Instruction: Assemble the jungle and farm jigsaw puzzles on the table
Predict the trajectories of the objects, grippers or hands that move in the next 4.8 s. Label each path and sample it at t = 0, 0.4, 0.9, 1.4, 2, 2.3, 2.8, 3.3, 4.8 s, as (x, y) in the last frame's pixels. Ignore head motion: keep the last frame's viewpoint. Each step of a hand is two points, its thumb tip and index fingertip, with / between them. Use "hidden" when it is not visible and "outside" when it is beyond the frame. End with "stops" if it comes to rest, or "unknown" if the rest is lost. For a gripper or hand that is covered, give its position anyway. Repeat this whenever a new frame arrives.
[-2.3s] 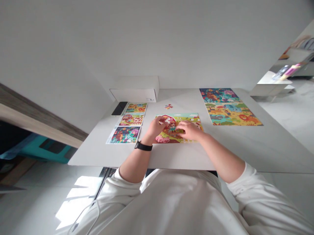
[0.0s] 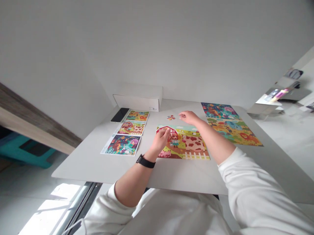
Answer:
red and yellow barn puzzle piece: (171, 117) (171, 118) (177, 115) (184, 128) (179, 133) (177, 130) (174, 130) (173, 120) (166, 133)
left hand: (171, 128)/(168, 137) (154, 122)/(156, 132) (153, 120)/(155, 127) (167, 125)/(165, 134) (176, 134)/(171, 137) (172, 130)/(168, 134) (171, 130)/(168, 133) (155, 122)/(156, 121) (163, 137)/(164, 133)
right hand: (180, 119)/(177, 116) (173, 120)/(171, 116) (177, 116)/(181, 115) (187, 128)/(188, 128) (182, 133)/(183, 133) (182, 133)/(182, 130) (178, 135)/(175, 132) (176, 125)/(173, 122) (171, 136)/(167, 134)

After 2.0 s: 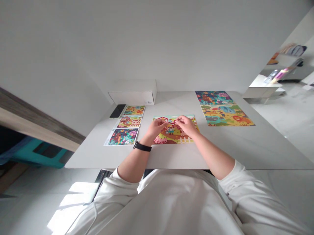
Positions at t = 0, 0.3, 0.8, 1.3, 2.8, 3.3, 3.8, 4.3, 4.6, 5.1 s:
farm jigsaw puzzle: (175, 131) (175, 131) (175, 131) (175, 131) (175, 131) (175, 131) (175, 131) (174, 129) (174, 128) (176, 113)
red and yellow barn puzzle piece: (172, 121) (170, 119) (167, 119) (165, 109) (162, 123) (162, 124) (163, 124) hidden hidden hidden
left hand: (169, 122)/(165, 126) (165, 119)/(162, 123) (165, 118)/(162, 123) (149, 113)/(150, 113) (159, 127)/(160, 124) (162, 128)/(166, 125) (165, 131)/(168, 124) (163, 140)/(164, 130) (163, 142)/(166, 134) (169, 122)/(169, 119)
right hand: (175, 121)/(176, 121) (175, 121)/(176, 118) (172, 123)/(169, 121) (170, 114)/(167, 112) (166, 125)/(163, 124) (166, 128)/(165, 128) (167, 130)/(163, 127) (186, 145)/(180, 136) (194, 141)/(187, 136) (194, 121)/(190, 119)

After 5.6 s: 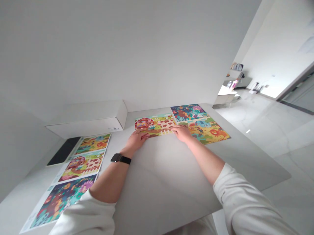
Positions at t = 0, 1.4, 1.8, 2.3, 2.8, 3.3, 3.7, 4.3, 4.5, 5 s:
farm jigsaw puzzle: (156, 125) (155, 126) (157, 127) (157, 127) (157, 127) (156, 125) (159, 125) (158, 133) (157, 145) (156, 161)
left hand: (147, 136)/(149, 135) (146, 131)/(149, 133) (155, 153)/(151, 164) (152, 150)/(149, 159) (150, 151)/(153, 153) (147, 130)/(146, 135) (150, 121)/(149, 118) (149, 124)/(148, 121) (145, 132)/(145, 129) (138, 142)/(138, 140)
right hand: (174, 131)/(170, 130) (165, 129)/(162, 129) (157, 152)/(165, 156) (159, 149)/(168, 152) (158, 150)/(166, 154) (166, 132)/(165, 133) (168, 119)/(168, 117) (164, 123)/(166, 120) (163, 132)/(166, 128) (165, 142)/(166, 136)

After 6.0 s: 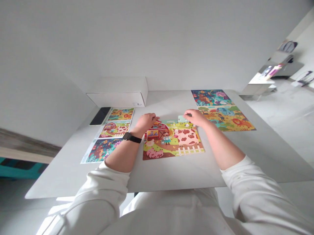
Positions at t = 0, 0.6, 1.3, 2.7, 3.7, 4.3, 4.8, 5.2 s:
left hand: (158, 118)/(155, 121) (167, 125)/(164, 127) (168, 128)/(168, 121) (162, 124)/(163, 125) (179, 137)/(180, 136) (165, 127)/(167, 126) (187, 149)/(191, 143) (189, 147)/(191, 147)
right hand: (183, 116)/(184, 118) (178, 124)/(179, 125) (175, 128)/(173, 122) (175, 118)/(173, 113) (189, 140)/(189, 134) (190, 133)/(186, 132) (192, 130)/(189, 125) (194, 129)/(193, 121)

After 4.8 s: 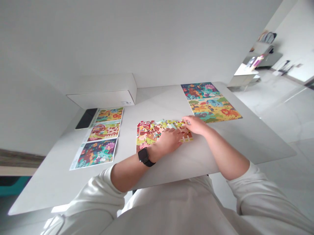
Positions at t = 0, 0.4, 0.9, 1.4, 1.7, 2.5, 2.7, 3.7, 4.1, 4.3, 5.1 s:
farm jigsaw puzzle: (164, 133) (165, 133) (165, 132) (166, 132) (163, 133) (162, 132) (162, 133) (161, 138) (161, 139) (161, 139) (163, 133)
left hand: (181, 143)/(184, 136) (182, 140)/(184, 140) (185, 142)/(189, 142) (174, 129)/(177, 127) (141, 124)/(139, 120) (144, 131)/(142, 126) (142, 129)/(138, 121) (157, 134)/(157, 116) (154, 133)/(149, 108) (154, 133)/(151, 111) (148, 147)/(148, 140)
right hand: (184, 124)/(181, 119) (186, 123)/(185, 115) (186, 122)/(184, 119) (189, 117)/(186, 112) (167, 143)/(162, 139) (164, 147)/(158, 144) (164, 147)/(158, 143) (157, 125)/(158, 123) (158, 124)/(159, 122) (158, 126)/(159, 123) (158, 150)/(154, 142)

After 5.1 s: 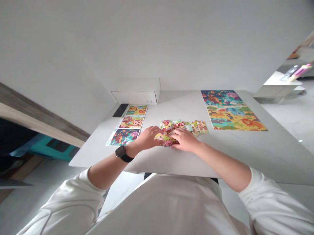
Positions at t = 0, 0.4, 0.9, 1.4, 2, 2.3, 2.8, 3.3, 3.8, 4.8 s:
left hand: (163, 141)/(164, 134) (164, 141)/(166, 134) (167, 138)/(167, 129) (168, 136)/(166, 131) (159, 124)/(162, 122) (164, 129)/(168, 127) (178, 137)/(181, 133) (169, 133)/(172, 131) (177, 136)/(178, 129) (174, 145)/(175, 139)
right hand: (172, 145)/(169, 138) (176, 131)/(175, 133) (179, 138)/(176, 134) (174, 136)/(175, 128) (181, 131)/(178, 125) (191, 129)/(187, 128) (189, 140)/(186, 132) (186, 130)/(179, 128) (181, 134)/(179, 129) (186, 136)/(185, 135)

